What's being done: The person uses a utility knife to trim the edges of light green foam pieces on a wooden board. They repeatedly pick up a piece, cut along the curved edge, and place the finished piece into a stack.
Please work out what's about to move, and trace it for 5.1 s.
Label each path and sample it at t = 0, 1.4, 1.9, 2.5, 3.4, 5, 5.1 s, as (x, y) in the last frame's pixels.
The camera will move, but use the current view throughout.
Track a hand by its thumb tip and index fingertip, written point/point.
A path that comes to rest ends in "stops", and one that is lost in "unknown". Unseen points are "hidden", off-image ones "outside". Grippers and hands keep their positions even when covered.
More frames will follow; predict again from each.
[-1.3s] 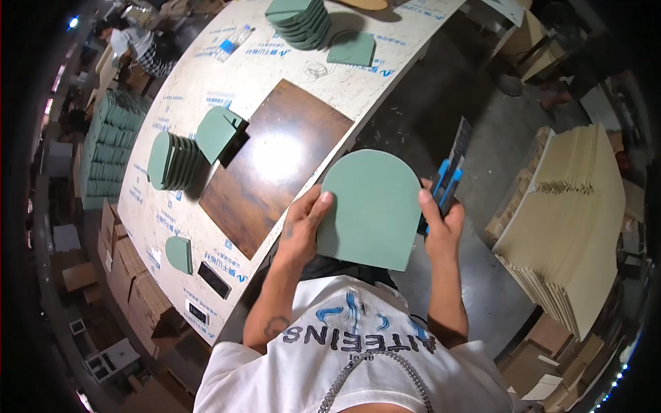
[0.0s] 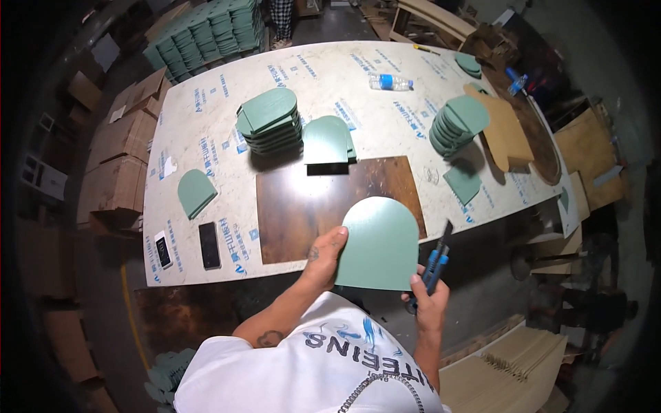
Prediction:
blue utility knife: (435, 265) (374, 146) (359, 138) (389, 130) (430, 306) (337, 287) (341, 288)
green arch-shaped piece: (378, 245) (335, 140) (333, 143) (351, 127) (343, 128) stops
green arch-shaped piece: (268, 108) (268, 108) (268, 108) (268, 108) (284, 97) (322, 235) (318, 225)
left hand: (344, 228)/(359, 234) (293, 182)/(296, 190) (320, 141)/(308, 147) (340, 131)/(331, 132) (287, 111)/(273, 85) (335, 226)/(332, 203) (336, 210)/(328, 184)
right hand: (414, 275)/(411, 269) (369, 157)/(371, 160) (353, 144)/(351, 142) (382, 138)/(382, 140) (421, 304)/(420, 304) (329, 291)/(335, 290) (330, 289)/(333, 291)

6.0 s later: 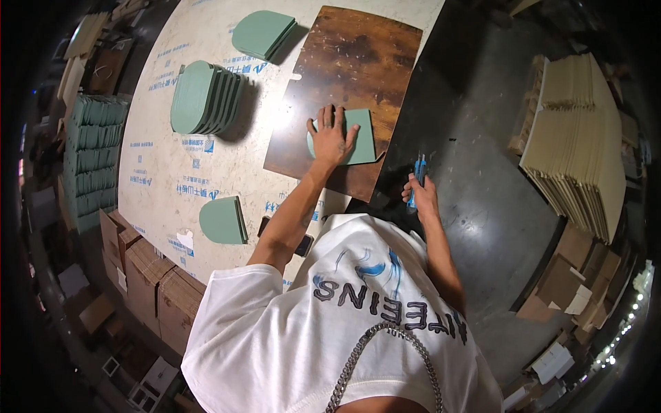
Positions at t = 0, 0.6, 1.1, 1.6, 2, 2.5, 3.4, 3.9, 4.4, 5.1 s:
blue utility knife: (419, 172) (397, 176) (396, 180) (409, 176) (416, 160) (417, 177) (401, 180) (401, 184) (398, 185) (397, 173)
green arch-shaped piece: (343, 136) (357, 141) (357, 143) (355, 145) (361, 167) (364, 148) (359, 149) (360, 150) (359, 152) (357, 155)
left hand: (355, 126)/(337, 107) (367, 129)/(348, 113) (367, 130)/(348, 115) (366, 132)/(347, 117) (359, 148)/(345, 144) (380, 175)/(370, 142) (380, 144)/(366, 117) (381, 144)/(365, 117) unknown
right hand: (410, 174)/(409, 179) (394, 185)/(400, 184) (393, 192)/(402, 192) (397, 181)/(404, 179) (398, 162)/(402, 157) (411, 176)/(411, 181) (398, 188)/(404, 189) (399, 194)/(405, 195) (395, 194)/(403, 195) (386, 174)/(387, 177)

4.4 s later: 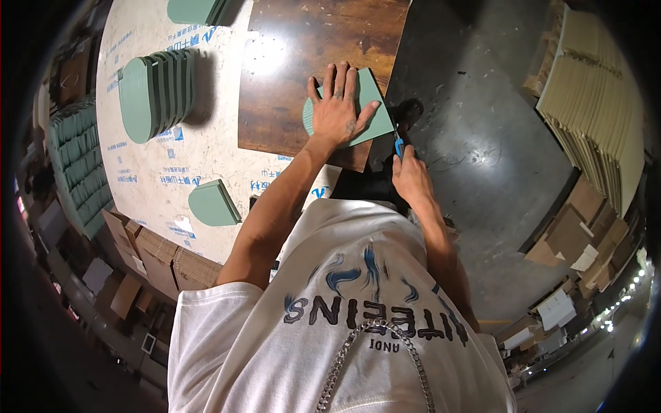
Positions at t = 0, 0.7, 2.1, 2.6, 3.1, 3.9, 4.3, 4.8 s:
blue utility knife: (399, 146) (397, 132) (404, 139) (393, 162) (395, 161) (394, 162) (391, 164) (385, 157)
green arch-shaped piece: (349, 108) (348, 111) (358, 91) (363, 104) stops
right hand: (395, 157)/(405, 157) (384, 134)/(385, 135) (399, 154)/(397, 149) (394, 185)/(399, 164) (391, 183)/(404, 157) (396, 181)/(399, 161) (391, 185)/(396, 163) (386, 174)/(391, 156)

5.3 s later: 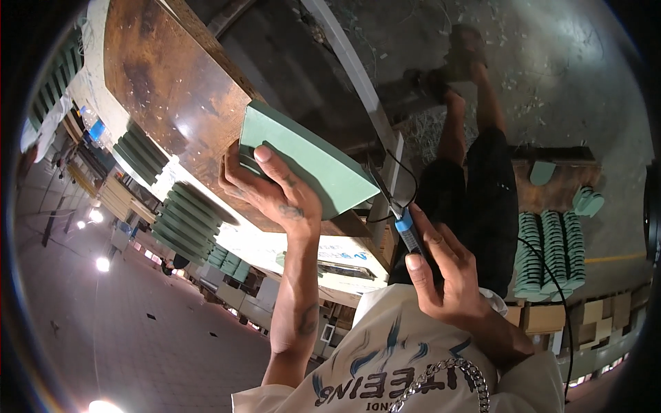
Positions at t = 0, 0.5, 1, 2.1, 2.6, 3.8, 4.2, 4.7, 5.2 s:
blue utility knife: (404, 222) (405, 232) (399, 221) (409, 162) (433, 161) (426, 164) outside (353, 97) (355, 106)
green arch-shaped piece: (305, 161) (303, 162) (301, 164) (308, 157) (312, 157) (273, 167) (255, 148) (241, 126) (239, 131)
left hand: (265, 152)/(232, 147) (266, 154)/(229, 149) (267, 154)/(229, 149) (270, 148)/(238, 144) (270, 142)/(244, 140) (255, 135)/(225, 119) (255, 141)/(210, 127) (210, 128)/(187, 130) (202, 135)/(183, 145)
right hand: (408, 261)/(416, 210) (408, 269)/(417, 215) (401, 259)/(412, 205) (390, 173)/(384, 184) (402, 161)/(398, 168) (393, 165)/(398, 168) unknown

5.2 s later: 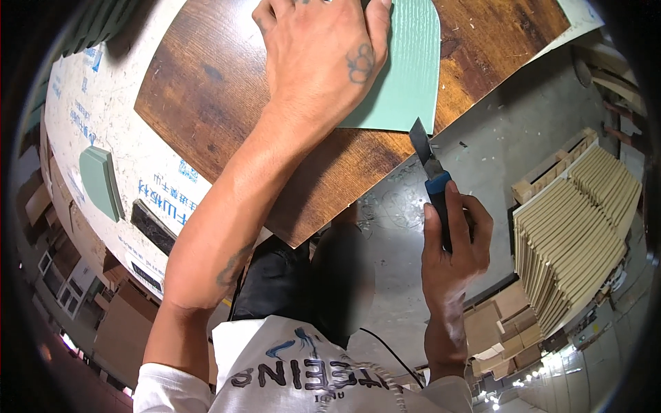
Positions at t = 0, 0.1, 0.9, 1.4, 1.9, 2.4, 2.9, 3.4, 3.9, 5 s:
blue utility knife: (437, 184) (442, 186) (449, 138) (461, 79) (463, 91) (467, 43) (465, 121) (458, 63) (458, 25) outside
green arch-shaped piece: (384, 62) (387, 62) (382, 59) (375, 53) (361, 51) (364, 52) (358, 23) (362, 24) (360, 25) (352, 12)
left hand: (378, 5)/outside (378, 6)/outside (362, 14)/outside (375, 14)/outside (366, 7)/outside (360, 23)/(339, 2) (352, 14)/outside (341, 12)/outside (344, 15)/outside outside
right hand: (425, 211)/(446, 187) (430, 212)/(452, 188) (443, 168)/(461, 136) (468, 105)/(470, 73) (452, 109)/(473, 88) (459, 64)/(473, 39) (452, 141)/(478, 109) (448, 86)/(472, 57) (456, 45)/(470, 18) (451, 15)/outside

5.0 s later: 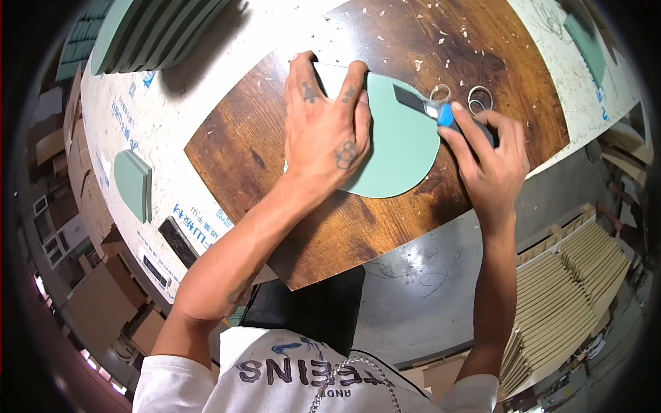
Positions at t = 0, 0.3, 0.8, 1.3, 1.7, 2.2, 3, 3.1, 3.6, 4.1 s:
blue utility knife: (446, 115) (453, 176) (451, 138) (423, 9) (509, 228) (459, 290) (447, 304) (444, 303) (417, 258) (422, 248)
green arch-shaped piece: (370, 132) (360, 118) (367, 115) (367, 112) (363, 116) (366, 113) (350, 121) (340, 119) (360, 202) (357, 208)
left hand: (362, 96)/(366, 69) (396, 80)/(399, 40) (354, 81)/(333, 54) (357, 81)/(335, 48) (403, 156)/(420, 128) (402, 172)/(432, 135) (425, 115)/(398, 51) (398, 110)/(358, 41) (321, 234)/(305, 185) (286, 243)/(286, 222)
right hand: (450, 141)/(459, 117) (449, 189)/(462, 167) (450, 152)/(459, 126) (433, 18)/(440, 1) (507, 238)/(510, 231) (464, 297)/(456, 290) (451, 309)/(438, 306) (449, 309)/(437, 306) (397, 263)/(401, 249) (400, 247)/(398, 244)

